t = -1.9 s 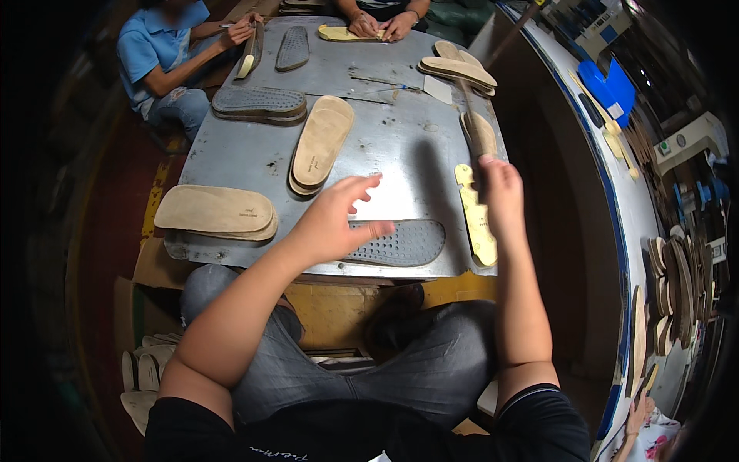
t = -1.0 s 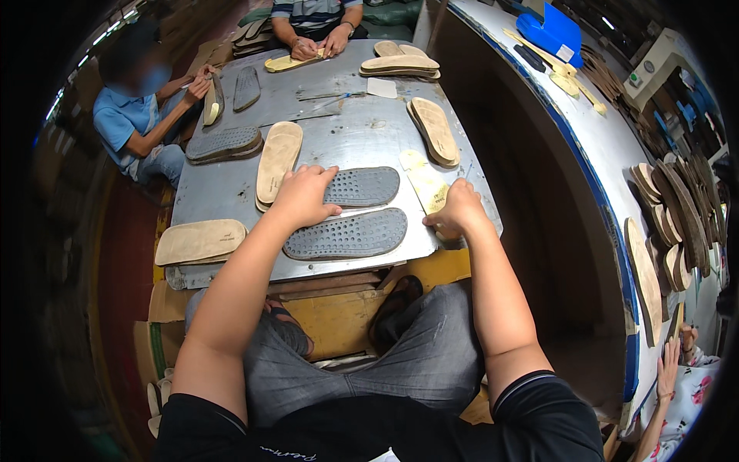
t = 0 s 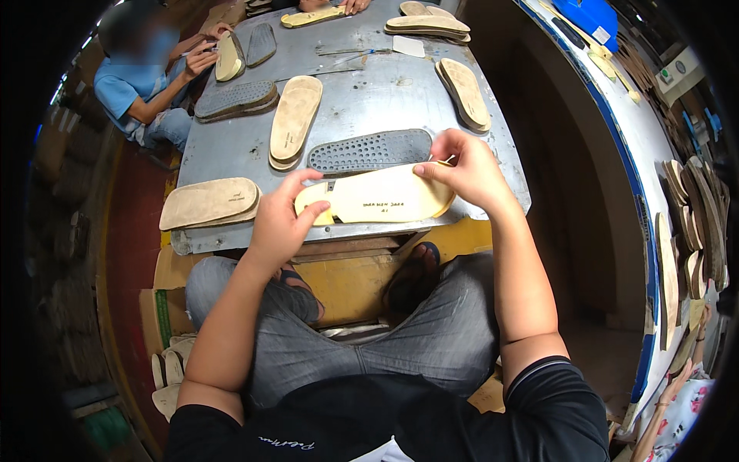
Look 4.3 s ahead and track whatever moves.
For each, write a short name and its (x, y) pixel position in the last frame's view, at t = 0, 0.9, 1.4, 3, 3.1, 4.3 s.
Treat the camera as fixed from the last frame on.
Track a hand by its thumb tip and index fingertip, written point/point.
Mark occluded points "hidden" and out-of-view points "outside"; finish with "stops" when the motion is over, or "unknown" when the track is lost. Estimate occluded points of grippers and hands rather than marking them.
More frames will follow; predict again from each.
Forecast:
thin marking pen: (435, 141) (437, 147) (447, 140) hidden hidden (365, 168)
left hand: (326, 206)/(321, 183) (329, 231)/(332, 200) (338, 229)/(341, 202) (344, 230)/(346, 211) stops
right hand: (416, 173)/(434, 162) (431, 183)/(441, 171) (436, 178)/(447, 164) (405, 139)/(392, 136) (394, 141)/(376, 145) (357, 178)/(358, 178)

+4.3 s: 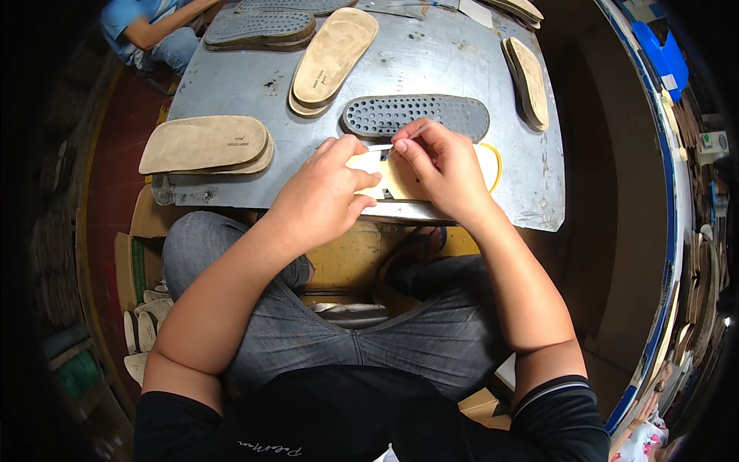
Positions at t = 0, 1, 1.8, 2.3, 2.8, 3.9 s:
thin marking pen: (410, 135) (408, 127) (402, 129) (402, 148) (395, 166) (392, 161)
right hand: (399, 146)/(399, 145) (393, 135)/(397, 134) (391, 138)/(394, 138) (394, 164)/(395, 163) (390, 186)/(390, 183) (387, 178)/(388, 176)

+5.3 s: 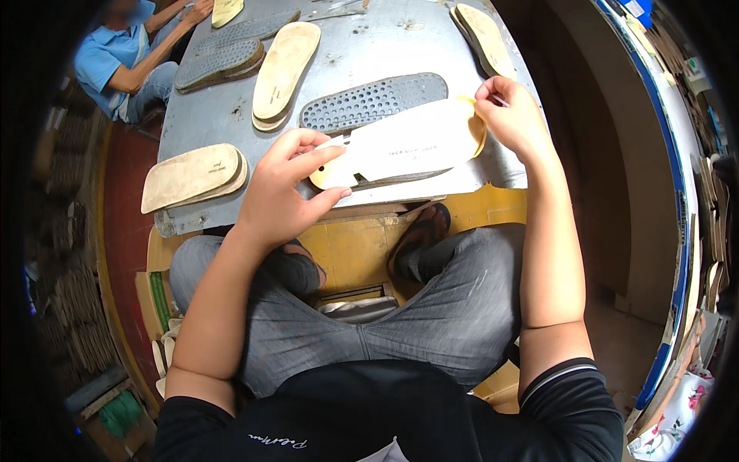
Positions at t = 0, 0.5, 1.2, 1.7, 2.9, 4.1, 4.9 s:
pale yellow sole template: (396, 144) (375, 94) (381, 100) (384, 100) (380, 108) (382, 104) (381, 102)
thin marking pen: (495, 100) (458, 81) (464, 87) (472, 80) (377, 66) (365, 73) (366, 106)
left hand: (341, 193)/(341, 151) (327, 135)/(325, 109) (338, 138)/(340, 108) (343, 136)/(347, 117) stops
right hand: (476, 104)/(480, 100) (441, 83)/(447, 79) (437, 95)/(453, 84) (447, 90)/(463, 72) (357, 80)/(360, 83) (352, 87)/(353, 87) (358, 124)/(353, 121)

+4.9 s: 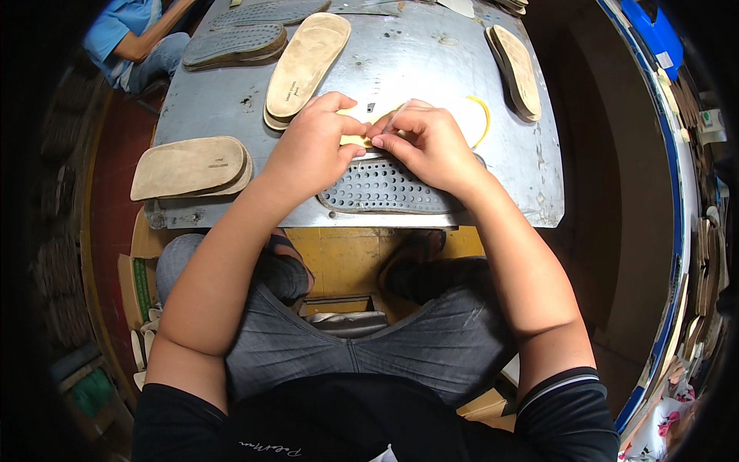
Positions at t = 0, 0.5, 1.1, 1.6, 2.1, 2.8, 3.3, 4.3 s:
shoe sole with grey dimpled bottom and tan top: (397, 187) (397, 187) (397, 187) (397, 187) (397, 187) (397, 187) (401, 184) (344, 190)
shoe sole with grey dimpled bottom and tan top: hidden hidden hidden hidden (407, 149) (413, 123) (379, 87) (329, 188)
pale yellow sole template: (406, 119) (407, 119) (407, 119) (408, 119) (412, 120) (504, 104) (458, 91) (458, 91)
thin marking pen: (389, 120) (388, 118) (390, 111) (390, 113) (482, 102) (561, 128) hidden hidden
right hand: (378, 138)/(373, 135) (372, 138)/(374, 136) (373, 134)/(376, 133) (375, 135)/(377, 135) (468, 82)/(471, 78) (557, 133)/(565, 129) (418, 230)/(416, 162) (379, 178)/(389, 145)

